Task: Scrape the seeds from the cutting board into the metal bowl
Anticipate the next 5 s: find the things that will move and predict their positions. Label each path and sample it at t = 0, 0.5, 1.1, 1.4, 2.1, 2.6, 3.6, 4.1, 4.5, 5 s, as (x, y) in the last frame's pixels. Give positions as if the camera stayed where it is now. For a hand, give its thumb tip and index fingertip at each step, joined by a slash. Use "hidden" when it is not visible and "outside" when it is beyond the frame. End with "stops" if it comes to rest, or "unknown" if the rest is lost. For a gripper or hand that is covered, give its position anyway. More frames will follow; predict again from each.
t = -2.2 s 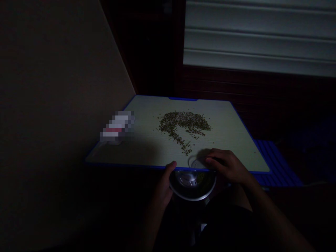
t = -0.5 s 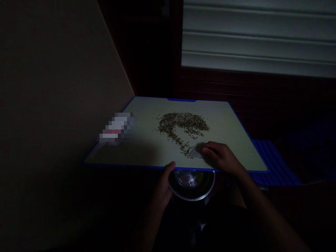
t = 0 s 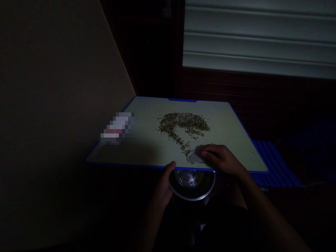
clear round plastic lid: (196, 157) (195, 161) (195, 162) (197, 151) (195, 156) (194, 161) (196, 151) (195, 150) (193, 154) (193, 156)
right hand: (203, 154)/(201, 158) (202, 159)/(202, 163) (202, 158)/(202, 162) (204, 152)/(202, 154) (202, 156)/(199, 158) (202, 160)/(199, 162) (203, 152)/(199, 152) (201, 152)/(195, 150) (201, 155)/(194, 152) (201, 156)/(194, 156)

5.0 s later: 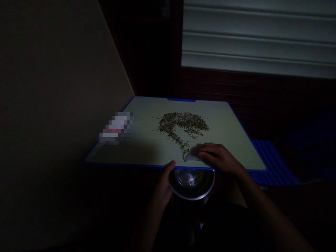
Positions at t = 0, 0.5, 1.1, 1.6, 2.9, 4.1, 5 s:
clear round plastic lid: (192, 155) (192, 158) (194, 159) (194, 160) (191, 161) (197, 149) (193, 157)
right hand: (200, 156)/(194, 155) (200, 158)/(194, 158) (200, 159)/(197, 161) (201, 159)/(198, 161) (200, 161)/(194, 160) (203, 149)/(200, 150) (200, 157)/(196, 158)

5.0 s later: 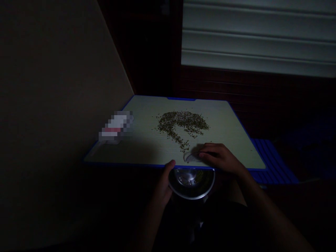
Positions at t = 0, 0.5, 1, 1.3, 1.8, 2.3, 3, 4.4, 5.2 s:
clear round plastic lid: (193, 156) (193, 158) (193, 158) (196, 148) (195, 145) (196, 146) (195, 150) (196, 158) (192, 155)
right hand: (200, 156)/(196, 157) (200, 158)/(198, 161) (201, 157)/(198, 159) (203, 148)/(199, 149) (203, 146)/(198, 145) (203, 147)/(198, 147) (203, 150)/(198, 150) (203, 156)/(206, 161) (200, 154)/(199, 158)

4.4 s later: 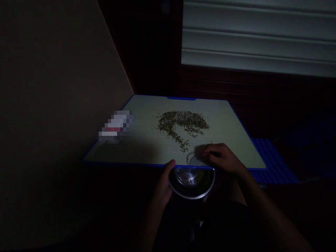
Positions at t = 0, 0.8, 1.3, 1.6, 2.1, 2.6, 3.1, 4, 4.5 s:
clear round plastic lid: (196, 157) (192, 154) (193, 158) (193, 159) (195, 145) (195, 146) (195, 149) (193, 157) (193, 159)
right hand: (203, 155)/(206, 160) (200, 154)/(199, 158) (200, 158)/(198, 161) (201, 158)/(198, 161) (203, 146)/(199, 147) (202, 147)/(198, 147) (202, 149)/(197, 149) (200, 157)/(196, 157) (201, 160)/(197, 161)

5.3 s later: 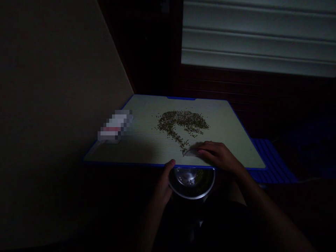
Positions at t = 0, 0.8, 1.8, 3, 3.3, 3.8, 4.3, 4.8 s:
clear round plastic lid: (192, 150) (186, 152) (188, 158) (192, 147) (192, 148) (192, 149) (191, 152) (188, 156)
right hand: (200, 153)/(192, 149) (193, 151)/(189, 153) (195, 158)/(195, 160) (198, 147)/(196, 150) (198, 148)/(197, 151) (198, 149)/(198, 152) (198, 151)/(196, 154) (195, 156)/(190, 154)

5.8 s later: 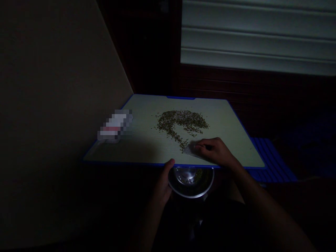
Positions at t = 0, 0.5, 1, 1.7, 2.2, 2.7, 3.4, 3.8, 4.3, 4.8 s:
clear round plastic lid: (191, 149) (188, 151) (187, 155) (188, 152) (191, 147) (187, 146) (186, 148) (182, 146) (182, 149) (182, 154)
right hand: (197, 149)/(197, 152) (195, 151)/(194, 153) (194, 155)/(189, 154) (195, 152)/(192, 153) (196, 146)/(196, 150) (195, 146)/(193, 149) (194, 149)/(190, 149) (190, 145)/(188, 147) (188, 146)/(183, 147) (188, 150)/(183, 151)

